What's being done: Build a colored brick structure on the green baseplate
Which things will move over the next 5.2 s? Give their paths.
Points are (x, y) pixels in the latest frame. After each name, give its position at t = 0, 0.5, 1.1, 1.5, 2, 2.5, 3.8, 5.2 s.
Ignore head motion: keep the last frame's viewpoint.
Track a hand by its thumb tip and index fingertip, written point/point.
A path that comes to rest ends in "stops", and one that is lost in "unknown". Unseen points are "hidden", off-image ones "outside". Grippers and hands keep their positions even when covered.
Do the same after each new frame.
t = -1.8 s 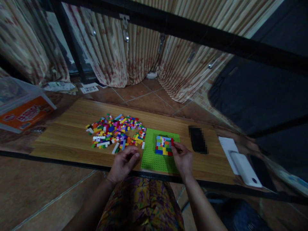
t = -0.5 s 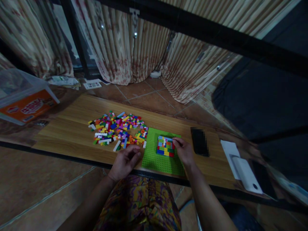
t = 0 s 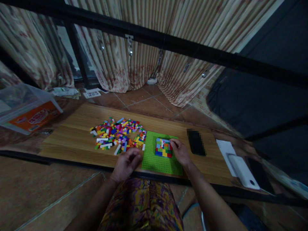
left hand: (140, 157)/(141, 154) (140, 157)/(140, 153) (139, 153)/(143, 152) (142, 150)/(142, 147) (142, 144)/(142, 144) (145, 144)/(145, 143) (136, 147)/(140, 146) (118, 135)/(119, 136)
right hand: (171, 142)/(168, 142) (170, 146)/(167, 143) (180, 144)/(177, 142) (182, 146)/(178, 145) stops

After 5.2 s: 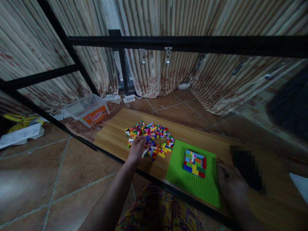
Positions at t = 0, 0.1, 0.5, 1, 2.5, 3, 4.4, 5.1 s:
blue-violet brick: (148, 139) (151, 141) (154, 147) (156, 148) hidden hidden hidden hidden
purple brick: hidden hidden hidden hidden hidden (158, 138) (156, 140) (161, 144)
left hand: (147, 138)/(148, 139) (152, 141)/(151, 142) (161, 149)/(158, 149) (158, 147)/(157, 149) (158, 141)/(158, 145) (155, 138)/(156, 135) (160, 143)/(157, 141) (165, 146)/(163, 145)

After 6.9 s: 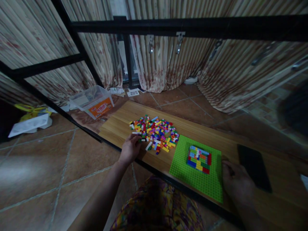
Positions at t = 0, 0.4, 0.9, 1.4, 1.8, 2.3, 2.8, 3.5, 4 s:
long white brick: hidden (148, 142) (152, 137) (154, 137) (155, 136) (155, 137) (156, 136) stops
left hand: (142, 143)/(144, 139) (152, 142)/(150, 139) (157, 139)/(153, 136) (159, 139)/(157, 137) (156, 134)/(156, 131) (161, 138)/(159, 137) (158, 137)/(156, 132) (158, 136)/(160, 133) (158, 135)/(159, 131)

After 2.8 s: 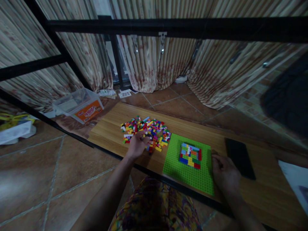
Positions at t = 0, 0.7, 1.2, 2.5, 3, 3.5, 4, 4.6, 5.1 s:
long white brick: (148, 137) (149, 137) (150, 137) (141, 146) stops
short white brick: hidden hidden hidden (150, 142) (163, 144) (201, 164) (207, 164) (194, 148) (194, 148)
left hand: (150, 138)/(148, 133) (150, 136)/(152, 133) (150, 136)/(151, 131) (140, 146)/(143, 143) stops
right hand: (215, 159)/(212, 157) (215, 159)/(212, 158) (216, 158)/(212, 157) (152, 142)/(150, 139) (161, 145)/(159, 145) (200, 167)/(200, 162) (212, 166)/(208, 163) (201, 150)/(197, 149) (198, 149)/(197, 148)

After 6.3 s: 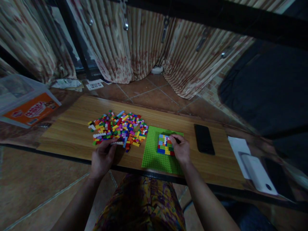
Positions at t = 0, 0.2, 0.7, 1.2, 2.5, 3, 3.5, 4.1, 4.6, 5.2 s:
small red-orange brick: hidden hidden hidden (137, 130) (176, 150) (169, 142) (167, 140) stops
right hand: (170, 137)/(169, 137) (170, 137)/(169, 138) (158, 142)/(155, 138) (141, 132)/(138, 132) (176, 150)/(176, 148) (171, 141)/(168, 140) (169, 140)/(165, 141) (168, 141)/(164, 140) (168, 142)/(165, 139) (169, 143)/(167, 140)

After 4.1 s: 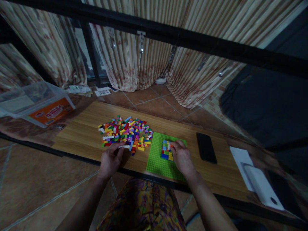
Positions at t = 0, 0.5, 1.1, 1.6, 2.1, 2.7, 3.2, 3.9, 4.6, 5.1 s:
left hand: (123, 148)/(124, 145) (123, 148)/(125, 145) (123, 148)/(125, 145) (123, 148)/(125, 145) (123, 148)/(125, 145) (123, 148)/(125, 145) (123, 149)/(126, 146) (123, 151)/(126, 147) (127, 155)/(129, 149) (126, 154)/(129, 150)
right hand: (172, 146)/(168, 146) (171, 148)/(169, 145) (173, 148)/(171, 145) (178, 154)/(169, 146) (177, 157)/(169, 147) (190, 156)/(185, 149) (156, 151)/(151, 146) (139, 143)/(136, 141) (140, 139)/(137, 137) (135, 125)/(132, 125)

